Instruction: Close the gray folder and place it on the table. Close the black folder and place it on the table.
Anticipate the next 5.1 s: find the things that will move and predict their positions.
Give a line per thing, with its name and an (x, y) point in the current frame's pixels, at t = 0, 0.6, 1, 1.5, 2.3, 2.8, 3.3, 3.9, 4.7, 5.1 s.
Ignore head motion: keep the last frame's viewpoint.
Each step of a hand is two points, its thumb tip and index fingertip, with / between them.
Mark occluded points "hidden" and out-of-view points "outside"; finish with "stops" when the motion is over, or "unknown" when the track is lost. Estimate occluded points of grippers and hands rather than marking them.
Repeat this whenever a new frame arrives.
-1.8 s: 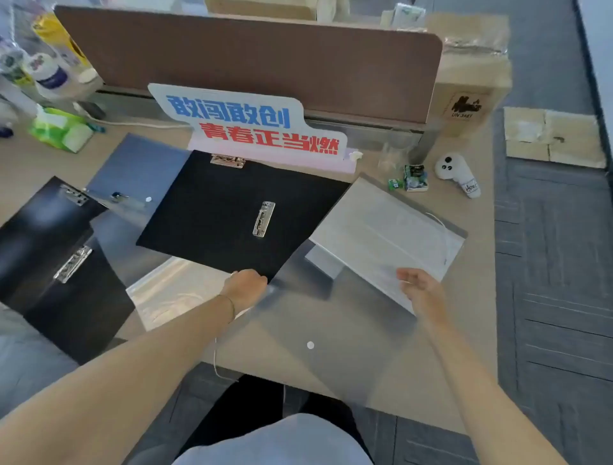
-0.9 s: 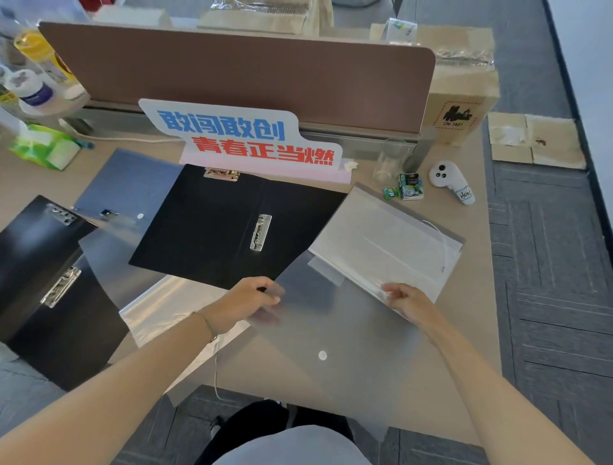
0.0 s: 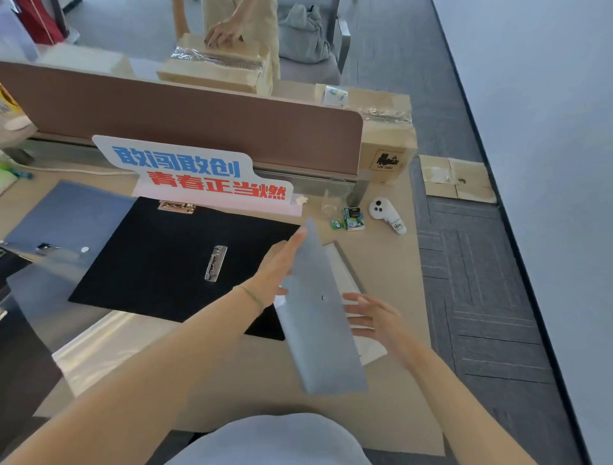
translucent gray folder: (326, 312) (330, 316) (337, 311) (346, 309) (350, 301) stops
black clip folder: (192, 261) (192, 261) (192, 261) (192, 261) (192, 261) (192, 261) (193, 266) (168, 251) (227, 270) (229, 269)
left hand: (305, 233)/(299, 245) (282, 320)/(286, 328) (302, 320)/(307, 317) (319, 315)/(320, 299) (251, 276)/(248, 264) (129, 252)/(134, 252) (96, 253)/(102, 252) (69, 221)/(82, 213) (189, 269)/(201, 275) (183, 258)/(188, 255)
right hand: (357, 300)/(345, 299) (370, 310)/(373, 284) (375, 321)/(384, 285) (389, 340)/(385, 312) (308, 291)/(312, 256) (256, 284)/(259, 251) (250, 294)/(256, 265) (253, 293)/(262, 264) (272, 287)/(276, 278) (262, 311)/(273, 288)

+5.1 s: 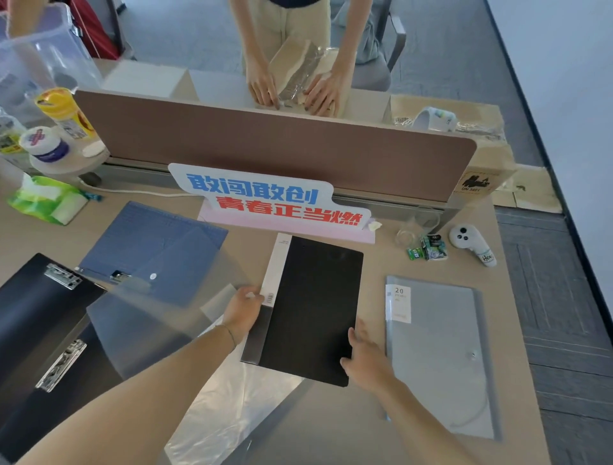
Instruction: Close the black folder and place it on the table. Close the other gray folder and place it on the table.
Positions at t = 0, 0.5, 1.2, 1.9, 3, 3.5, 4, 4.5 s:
black clip folder: (306, 307) (313, 308) (420, 365) (443, 363) (446, 352) stops
translucent gray folder: (206, 369) (206, 369) (206, 369) (206, 369) (206, 369) (206, 369) (206, 369) (187, 363)
left hand: (258, 294)/(261, 289) (270, 305)/(274, 296) (369, 351)/(359, 336) (397, 351)/(395, 339) (365, 320)/(361, 296) (237, 360)/(231, 337) (128, 395)/(129, 374) (121, 359)/(110, 347)
right hand: (344, 356)/(351, 327) (362, 340)/(361, 322) (477, 366)/(475, 367) (490, 365)/(489, 358) (426, 323)/(427, 294) (315, 351)/(299, 319) (268, 376)/(263, 345) (276, 422)/(277, 426)

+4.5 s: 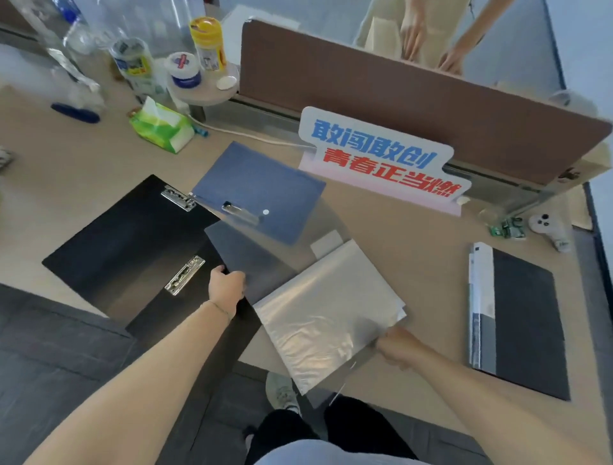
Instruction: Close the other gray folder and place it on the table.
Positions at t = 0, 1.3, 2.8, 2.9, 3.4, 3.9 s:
translucent gray folder: (306, 288) (353, 290) (483, 276) (504, 285) (556, 315) (536, 320)
left hand: (242, 276)/(224, 267) (293, 340)/(305, 310) (418, 271)/(432, 253) (437, 276)/(443, 264) (497, 312)/(495, 298) (490, 321)/(491, 314)
right hand: (383, 348)/(383, 351) (404, 326)/(403, 307) (522, 312)/(510, 323) (559, 313)/(549, 328) (594, 336)/(604, 349) (566, 337)/(561, 342)

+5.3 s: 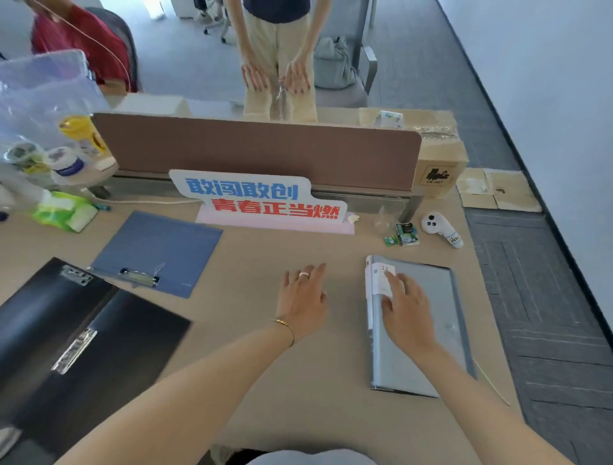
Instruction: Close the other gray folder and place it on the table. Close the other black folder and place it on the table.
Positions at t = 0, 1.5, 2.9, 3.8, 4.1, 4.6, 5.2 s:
black clip folder: (77, 350) (156, 343) (166, 353) (164, 354) (152, 358) (164, 329) (274, 293)
left hand: (319, 291)/(323, 265) outside (14, 394)/(26, 390) (64, 347)/(74, 348) (67, 341)/(67, 343) (71, 324)/(78, 314) (214, 287)/(219, 281)
right hand: (387, 300)/(391, 278) (158, 351)/(150, 326) (170, 339)/(184, 308) (161, 384)/(168, 354) (166, 390)/(171, 349) (181, 325)/(187, 319) (310, 295)/(312, 285)

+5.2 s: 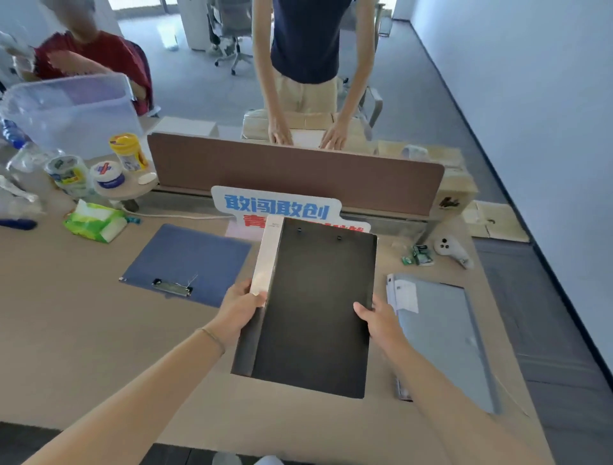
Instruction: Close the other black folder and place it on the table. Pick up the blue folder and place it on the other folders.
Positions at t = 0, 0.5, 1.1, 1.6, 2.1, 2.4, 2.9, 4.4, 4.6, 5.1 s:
black clip folder: (308, 305) (413, 322) (451, 337) (450, 340) (455, 339) stops
left hand: (263, 295)/(268, 290) (357, 306)/(357, 293) (396, 314)/(405, 307) (419, 306)/(408, 311) (410, 305)/(400, 301) (401, 290)/(396, 274) (334, 278)/(332, 255) (163, 281)/(161, 278) (161, 280)/(156, 281) (158, 274)/(155, 277)
right hand: (353, 305)/(352, 296) (451, 311)/(447, 311) (481, 337)/(483, 321) (472, 346)/(478, 327) (479, 342)/(482, 324) (464, 324)/(467, 301) (389, 289)/(386, 259) (209, 237)/(210, 236) (206, 236)/(208, 234) (192, 228)/(197, 227)

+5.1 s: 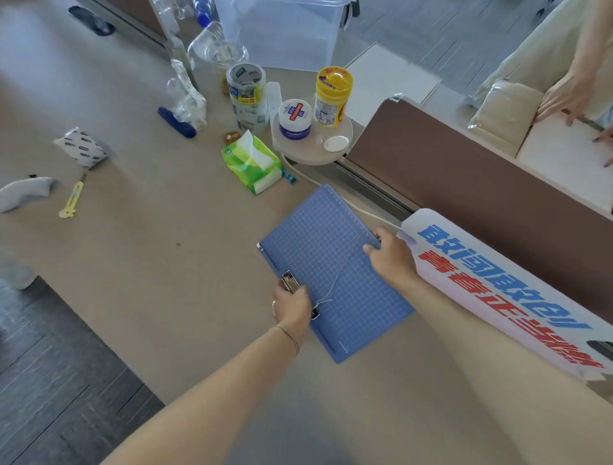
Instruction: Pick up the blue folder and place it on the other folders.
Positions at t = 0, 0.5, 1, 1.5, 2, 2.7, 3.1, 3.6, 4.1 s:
blue grid clipboard folder: (335, 273) (343, 307) (461, 408) outside outside outside outside outside outside
left hand: (305, 286)/(296, 277) (334, 346)/(293, 279) (446, 451)/(429, 350) outside outside outside outside outside outside/(568, 457)
right hand: (363, 242)/(368, 239) (387, 317)/(419, 274) outside/(583, 437) outside outside outside outside outside outside

